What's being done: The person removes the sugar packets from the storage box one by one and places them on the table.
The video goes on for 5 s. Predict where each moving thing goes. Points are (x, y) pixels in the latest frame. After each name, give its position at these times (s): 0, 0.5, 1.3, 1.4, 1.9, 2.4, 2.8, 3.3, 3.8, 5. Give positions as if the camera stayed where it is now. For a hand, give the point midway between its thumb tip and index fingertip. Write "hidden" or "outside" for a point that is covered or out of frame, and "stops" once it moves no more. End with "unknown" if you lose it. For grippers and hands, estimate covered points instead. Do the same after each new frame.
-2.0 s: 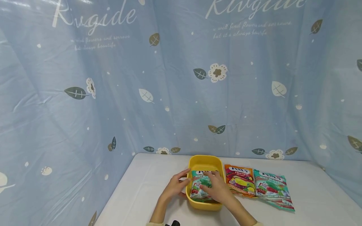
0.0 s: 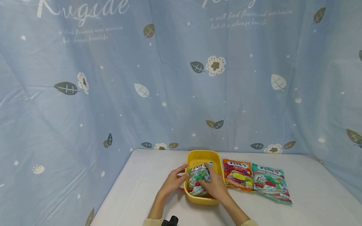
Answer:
teal Fox's mint candy packet: (201, 179) (200, 177) (203, 177) (203, 176) (207, 176) (220, 177) (233, 183) (244, 190) (245, 205) (244, 208)
right hand: (201, 174) (201, 172) (205, 168) (205, 167) (212, 165) (225, 166) (239, 171) (251, 179) (252, 193) (250, 201)

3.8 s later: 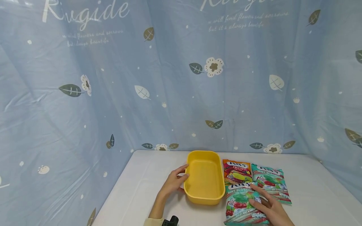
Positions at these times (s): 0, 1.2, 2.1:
right hand: (251, 192) (249, 200) (249, 203)

